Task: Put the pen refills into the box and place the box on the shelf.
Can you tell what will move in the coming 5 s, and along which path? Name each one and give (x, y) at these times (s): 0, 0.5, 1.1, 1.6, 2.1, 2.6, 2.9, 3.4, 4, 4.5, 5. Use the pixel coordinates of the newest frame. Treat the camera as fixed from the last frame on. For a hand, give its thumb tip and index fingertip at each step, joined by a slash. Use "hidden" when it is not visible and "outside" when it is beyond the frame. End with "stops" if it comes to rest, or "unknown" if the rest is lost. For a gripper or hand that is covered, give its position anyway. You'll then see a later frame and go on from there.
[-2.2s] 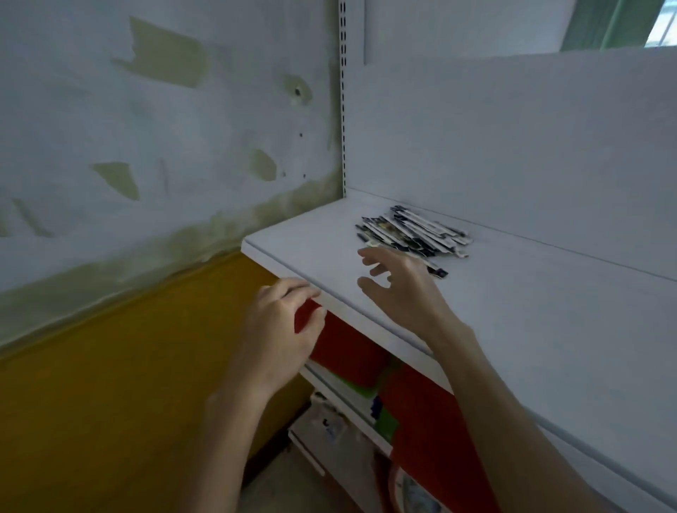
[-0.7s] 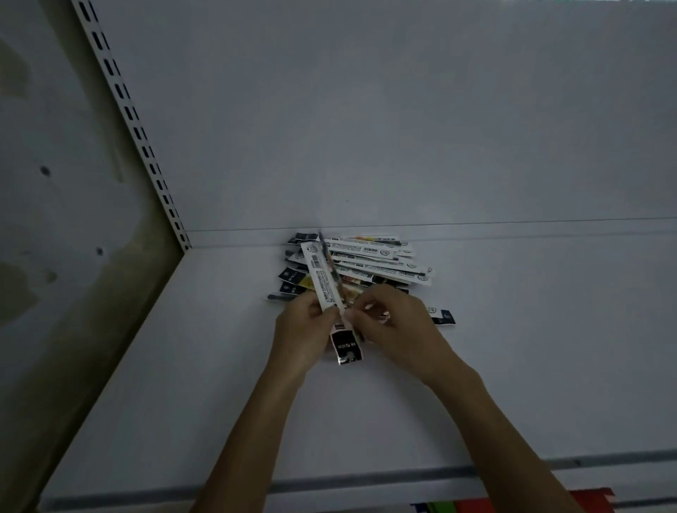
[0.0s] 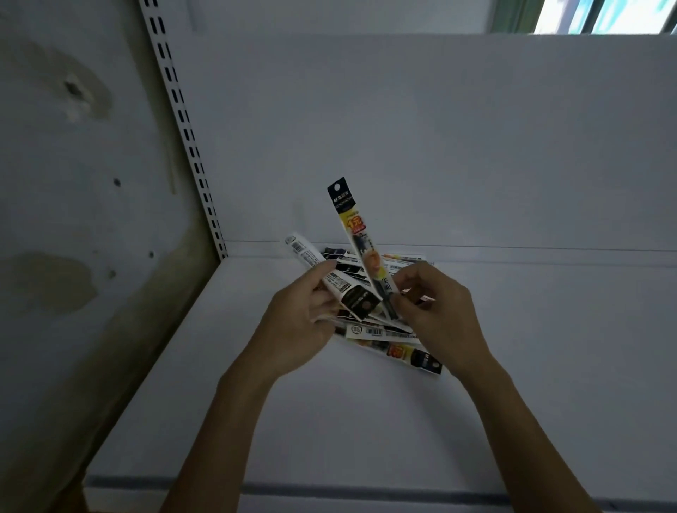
bunch of packaged pen refills: (351, 270) (313, 283) (319, 336) (297, 324) (313, 305) (568, 300) outside outside outside outside outside
left hand: (335, 320)/(352, 266) (295, 258)/(321, 258) (324, 301)/(337, 321) (302, 318)/(315, 306) (321, 286)/(336, 290) (579, 298)/(607, 302) outside outside outside outside outside
right hand: (389, 294)/(391, 286) (356, 336)/(344, 327) (354, 334)/(339, 330) (384, 309)/(378, 311) (329, 337)/(323, 337) outside outside outside outside outside outside

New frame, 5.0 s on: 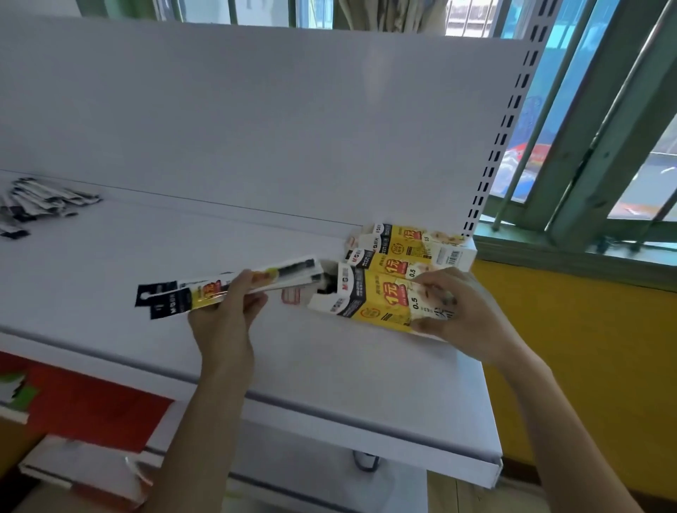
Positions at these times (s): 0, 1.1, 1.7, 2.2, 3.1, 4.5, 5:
bunch of packaged pen refills: (231, 289) (231, 280) (274, 281) (312, 302) hidden hidden hidden
left hand: (247, 271)/(242, 271) (257, 265)/(249, 261) (293, 272)/(288, 271) (292, 287)/(300, 280) (282, 300)/(281, 271) outside outside
right hand: (410, 323)/(410, 275) (412, 326)/(416, 276) (407, 328)/(408, 277) (414, 332)/(414, 280) (380, 296)/(382, 263) outside/(11, 225) outside

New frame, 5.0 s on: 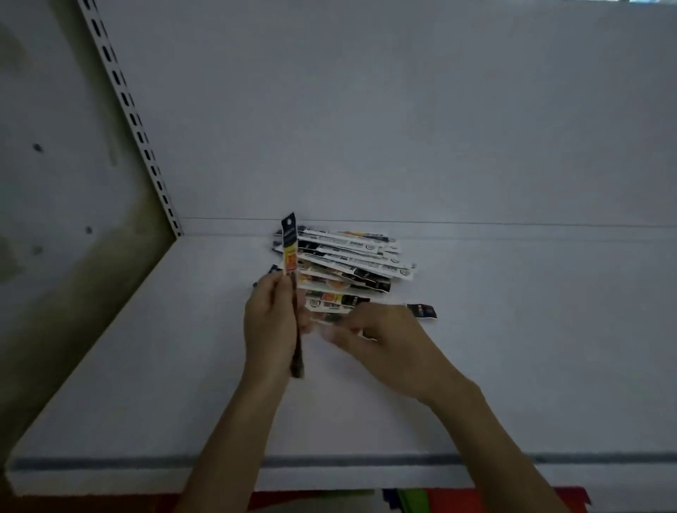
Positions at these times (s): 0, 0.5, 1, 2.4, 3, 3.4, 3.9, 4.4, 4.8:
bunch of packaged pen refills: (293, 294) (294, 265) (292, 260) outside outside outside outside outside outside
left hand: (283, 277)/(303, 283) (285, 264)/(291, 264) (295, 275)/(289, 290) outside outside outside outside outside outside
right hand: (323, 331)/(334, 349) (355, 280)/(339, 276) (403, 299)/(393, 294) outside outside outside outside outside outside

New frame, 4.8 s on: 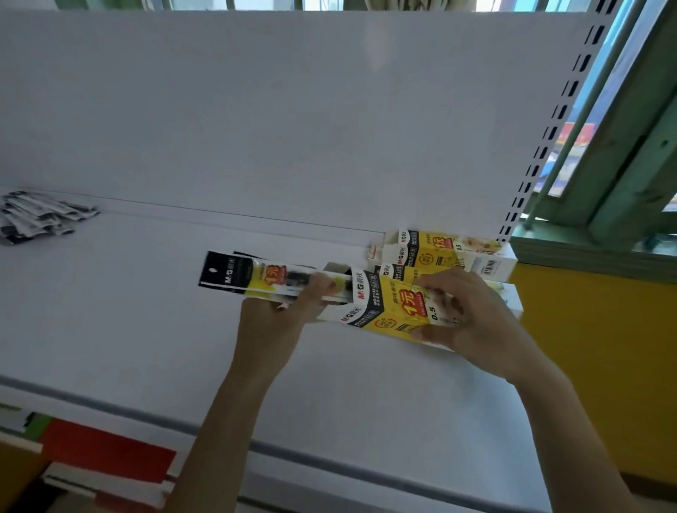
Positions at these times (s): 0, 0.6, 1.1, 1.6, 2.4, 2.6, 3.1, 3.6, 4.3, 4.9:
yellow pen refill box: (404, 308) (420, 312) (433, 309) (433, 329) (389, 339) stops
bunch of packaged pen refills: (291, 280) (335, 290) (367, 294) hidden hidden hidden hidden hidden hidden hidden
left hand: (329, 277)/(326, 268) (320, 274)/(329, 270) (355, 284)/(363, 284) (377, 316)/(384, 308) outside outside outside outside outside outside
right hand: (409, 331)/(407, 279) (423, 333)/(424, 275) (436, 331)/(438, 272) (442, 340)/(438, 283) (3, 432)/outside outside outside outside outside/(14, 214) outside

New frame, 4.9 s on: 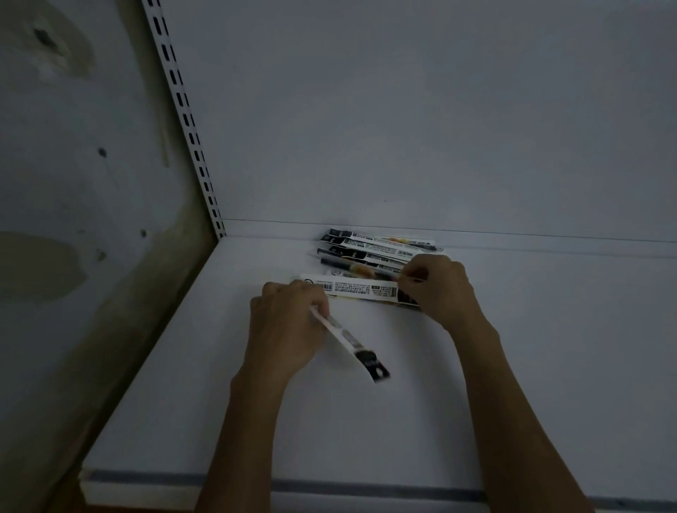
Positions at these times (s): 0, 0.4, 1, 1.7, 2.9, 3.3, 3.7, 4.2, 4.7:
bunch of packaged pen refills: (345, 338) (331, 250) (313, 264) (372, 285) outside outside outside outside outside
left hand: (326, 316)/(331, 315) (310, 264)/(303, 280) (311, 285)/(309, 307) (370, 297)/(374, 322) outside outside outside outside outside
right hand: (402, 278)/(398, 276) (399, 267)/(398, 270) (369, 324)/(385, 309) (390, 291)/(394, 269) outside outside outside outside outside

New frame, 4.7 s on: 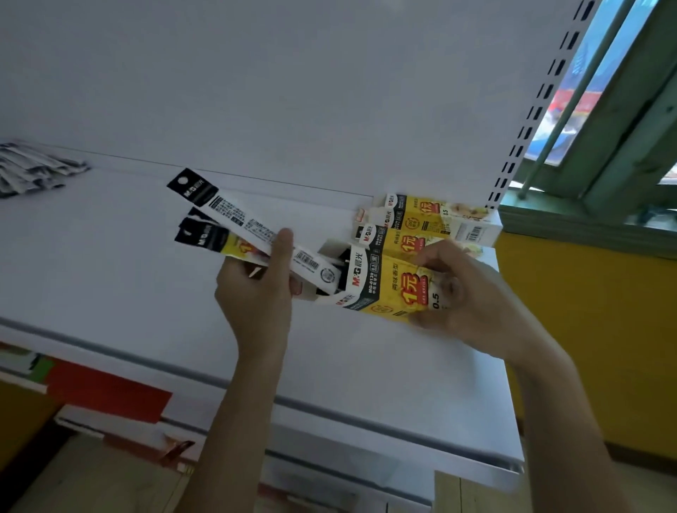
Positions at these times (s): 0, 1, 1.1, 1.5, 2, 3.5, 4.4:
yellow pen refill box: (400, 287) (397, 284) (388, 280) (380, 274) (392, 284) (347, 306) hidden
bunch of packaged pen refills: (259, 238) (262, 245) (269, 246) (282, 241) (308, 253) hidden hidden
left hand: (277, 227)/(272, 234) (273, 221)/(275, 223) (295, 227)/(292, 233) (323, 228)/(328, 236) (306, 238)/(299, 230) (43, 346)/(12, 319) outside
right hand: (406, 321)/(413, 269) (395, 317)/(401, 264) (388, 314)/(395, 261) (382, 301)/(390, 250) (398, 316)/(402, 266) (11, 338)/(16, 267) outside

